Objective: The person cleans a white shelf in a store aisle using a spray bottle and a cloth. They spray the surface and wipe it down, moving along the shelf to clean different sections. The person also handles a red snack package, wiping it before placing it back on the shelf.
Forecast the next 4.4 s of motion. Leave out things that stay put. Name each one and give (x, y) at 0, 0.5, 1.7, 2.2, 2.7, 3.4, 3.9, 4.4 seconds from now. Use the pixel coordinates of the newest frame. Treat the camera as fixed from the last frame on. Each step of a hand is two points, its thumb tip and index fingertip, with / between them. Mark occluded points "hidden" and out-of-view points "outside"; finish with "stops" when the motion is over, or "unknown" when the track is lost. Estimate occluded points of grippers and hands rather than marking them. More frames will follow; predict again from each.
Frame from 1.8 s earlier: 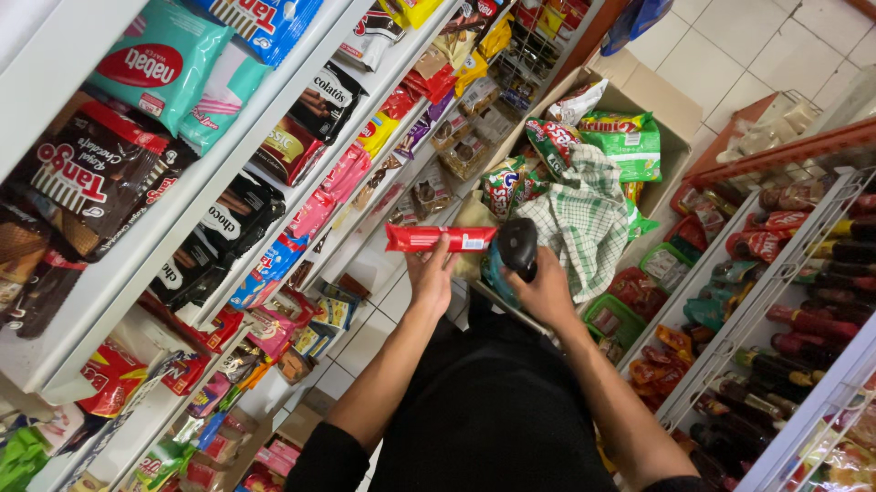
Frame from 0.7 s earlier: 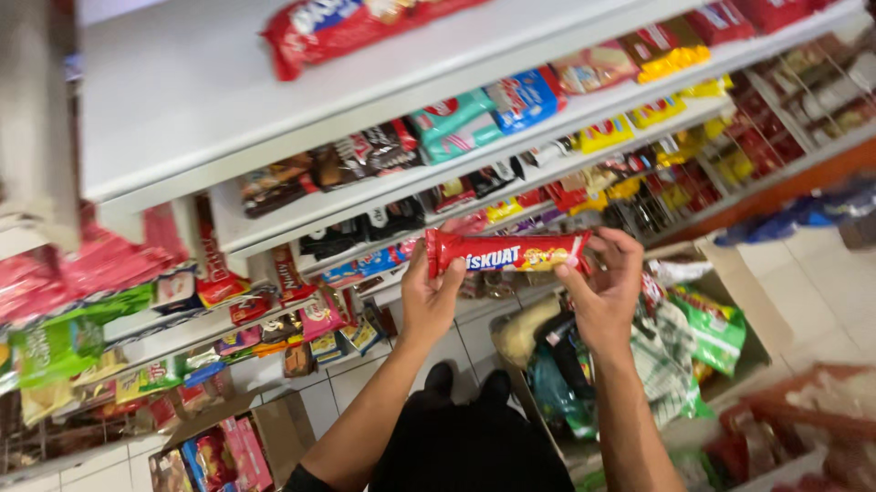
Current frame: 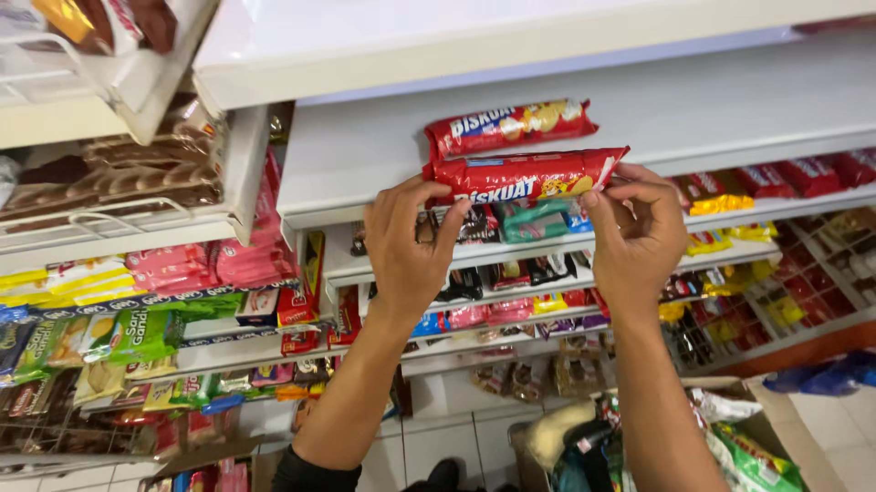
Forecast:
red Biskuat snack package: (524, 178) (514, 148) (485, 141) hidden hidden hidden hidden hidden
green and white checkered cloth: (728, 482) (728, 482) (728, 482) (728, 482) (720, 472) (701, 470) (710, 472) (778, 451)
left hand: (466, 206)/(443, 188) (462, 182)/(445, 165) (592, 317)/(594, 304) (627, 467)/(644, 445) (649, 479)/(650, 443) (636, 447)/(636, 440) (624, 410)/(626, 412) (723, 400)/(730, 363)
right hand: (590, 192)/(614, 186) (583, 176)/(586, 157) (633, 302)/(635, 283) (685, 489)/(736, 482) outside outside outside outside

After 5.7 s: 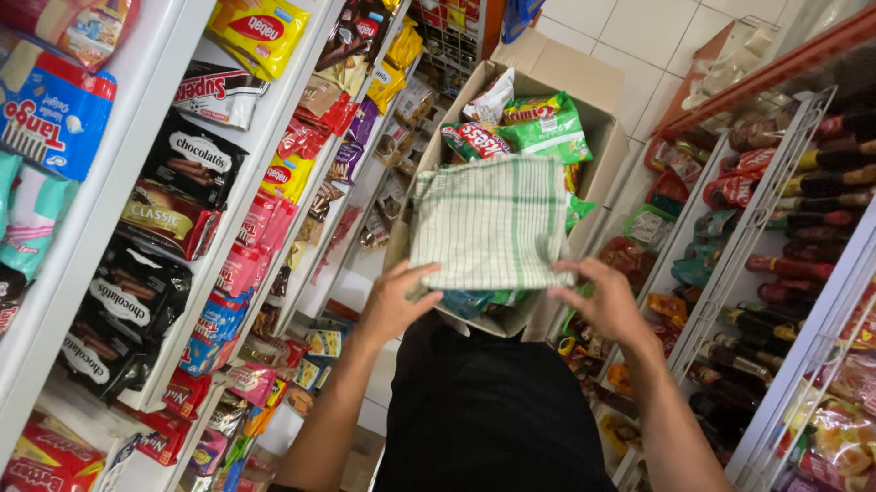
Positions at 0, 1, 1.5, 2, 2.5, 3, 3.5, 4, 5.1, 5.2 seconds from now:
black barcode scanner: (429, 258) (429, 258) (429, 258) (429, 258) (429, 258) (429, 258) (429, 258) (502, 251) (472, 327) (470, 329)
green and white checkered cloth: (490, 223) (479, 206) (480, 204) (464, 221) (529, 175) (519, 196) stops
blue spray bottle: (465, 301) (465, 301) (465, 301) (465, 301) (465, 301) (465, 301) (451, 302) (447, 293) (433, 283) (435, 284)
left hand: (436, 297)/(435, 269) (485, 255)/(482, 222) (476, 234)/(477, 207) (458, 235)/(449, 195) (425, 276)/(418, 253) (468, 306)/(465, 264) (452, 305)/(446, 290) (483, 329)/(474, 295) (450, 303)/(443, 260) (451, 304)/(446, 262)
right hand: (557, 295)/(555, 276) (523, 239)/(523, 228) (496, 252)/(496, 215) (462, 267)/(468, 214) (522, 224)/(512, 192) (479, 258)/(469, 243) (460, 276)/(458, 270) (495, 281)/(507, 247) (500, 346)/(480, 303) (500, 350)/(480, 303)

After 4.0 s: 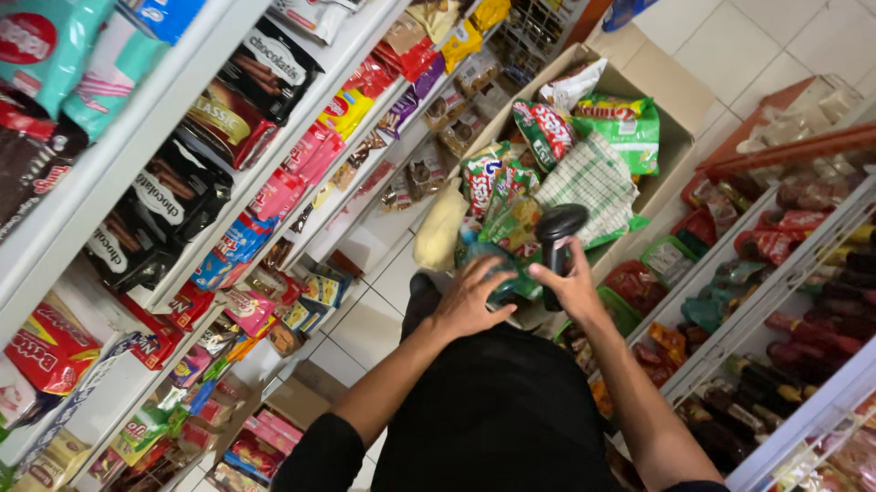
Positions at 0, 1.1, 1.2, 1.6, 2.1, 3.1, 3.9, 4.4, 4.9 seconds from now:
black barcode scanner: (558, 238) (507, 305) (504, 306) (505, 312) (509, 313) (535, 287) (516, 317) stops
yellowish wiping cloth: (441, 228) (441, 228) (441, 228) (441, 228) (455, 223) (473, 242) (429, 264) (397, 269) (449, 219)
blue spray bottle: (486, 267) (487, 251) (488, 253) (493, 263) (504, 262) (504, 262) (474, 268) (472, 274) (446, 294)
left hand: (512, 309)/(513, 275) (486, 276)/(491, 233) (486, 279)/(492, 236) (493, 265)/(491, 234) (441, 224)/(433, 216) (461, 238)/(460, 232) (411, 253)/(409, 266) (380, 264)/(356, 252) (485, 304)/(453, 235)
right hand: (533, 267)/(550, 238) (520, 331)/(512, 285) (519, 335)/(511, 285) (531, 317)/(508, 296) (523, 265)/(522, 248) (539, 296)/(544, 268) (465, 256)/(476, 225) (466, 256)/(476, 230) (447, 293)/(460, 265)

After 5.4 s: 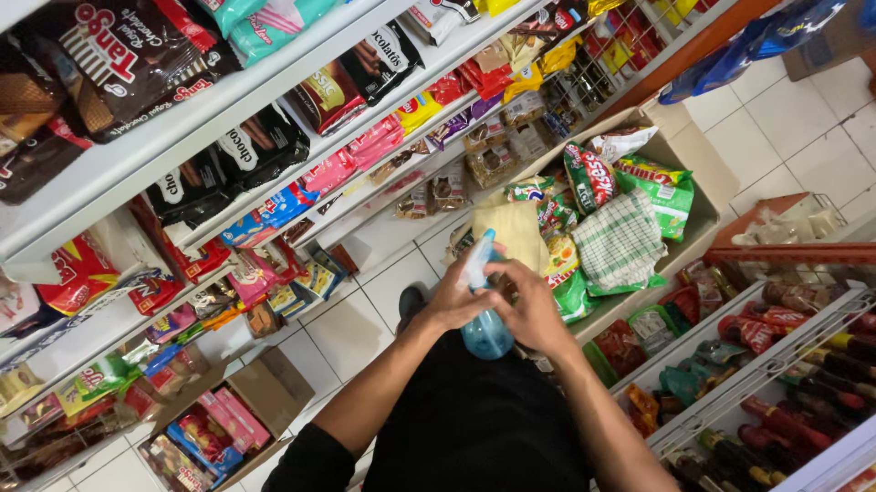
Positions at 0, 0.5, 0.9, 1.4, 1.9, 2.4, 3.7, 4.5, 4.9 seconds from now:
yellowish wiping cloth: (511, 235) (498, 258) (499, 279) (510, 260) (508, 255) (507, 250) (339, 227) outside outside
blue spray bottle: (483, 307) (452, 318) (435, 327) (431, 319) (432, 319) (432, 324) outside outside outside
left hand: (498, 294)/(498, 248) (476, 281)/(484, 268) (477, 303)/(486, 290) (460, 290)/(471, 274) (461, 273)/(468, 263) (479, 269)/(472, 269) (196, 350)/(196, 307) outside outside
right hand: (485, 298)/(486, 269) (522, 253)/(532, 242) (521, 251)/(528, 249) (533, 243)/(543, 230) (521, 243)/(515, 235) (525, 238)/(515, 227) (366, 205)/(347, 183) outside outside

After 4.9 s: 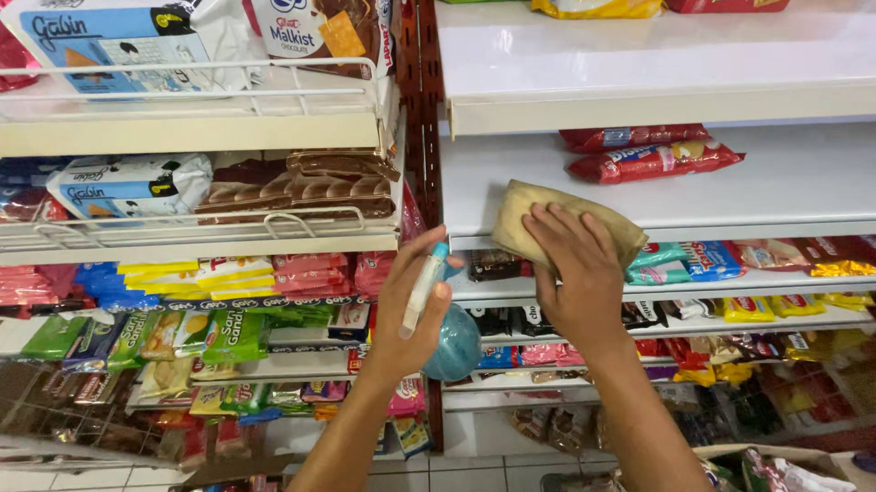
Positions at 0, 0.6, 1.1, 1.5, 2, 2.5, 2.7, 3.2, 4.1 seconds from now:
yellowish wiping cloth: (564, 227) (611, 186) (557, 71) (545, 58) (563, 58) (544, 59) (545, 58) (555, 58) (532, 67)
blue spray bottle: (445, 328) (459, 297) (487, 243) (500, 230) (497, 233) (496, 235) (496, 232) (501, 221) (498, 198)
left hand: (446, 282)/(456, 265) (483, 255)/(477, 222) (502, 167)/(495, 159) (521, 160)/(509, 151) (531, 156)/(513, 150) (526, 160)/(510, 153) (516, 157)/(502, 156) (504, 152)/(498, 151) (531, 184)/(503, 162)
right hand: (538, 261)/(526, 219) (634, 202)/(630, 172) (544, 113)/(514, 65) (532, 91)/(496, 56) (565, 92)/(524, 58) (538, 97)/(500, 63) (552, 93)/(508, 59) (580, 81)/(529, 58) (542, 94)/(503, 66)

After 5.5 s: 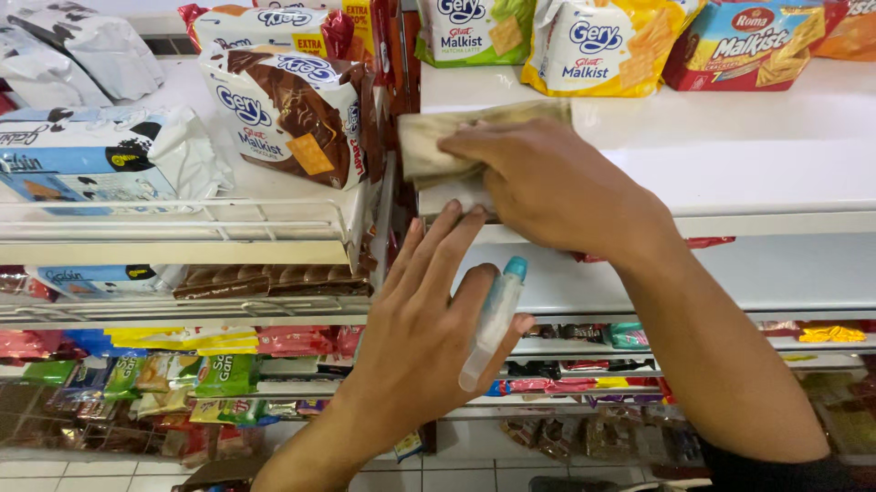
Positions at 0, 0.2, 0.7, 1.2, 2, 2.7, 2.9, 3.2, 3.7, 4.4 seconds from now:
yellowish wiping cloth: (482, 141) (544, 152) (525, 173) (565, 181) (601, 165) (582, 223) (756, 218) (652, 213) (821, 171) outside
blue spray bottle: (491, 328) (479, 327) (473, 329) (483, 330) (545, 350) (472, 379) (511, 361) (533, 351) (631, 332) (675, 333)
left hand: (525, 318)/(486, 272) (513, 319)/(480, 280) (507, 323)/(480, 281) (523, 325)/(496, 282) (585, 350)/(549, 303) (513, 367)/(497, 314) (554, 356)/(534, 305) (582, 340)/(556, 294) (676, 336)/(636, 282) (719, 341)/(683, 285)
right hand: (501, 173)/(457, 138) (602, 183)/(542, 154) (558, 218)/(511, 174) (571, 224)/(535, 177) (605, 198)/(575, 165) (576, 275)/(537, 251) (699, 260)/(664, 243) (634, 257)/(609, 210) (830, 208)/(786, 157) outside/(866, 150)

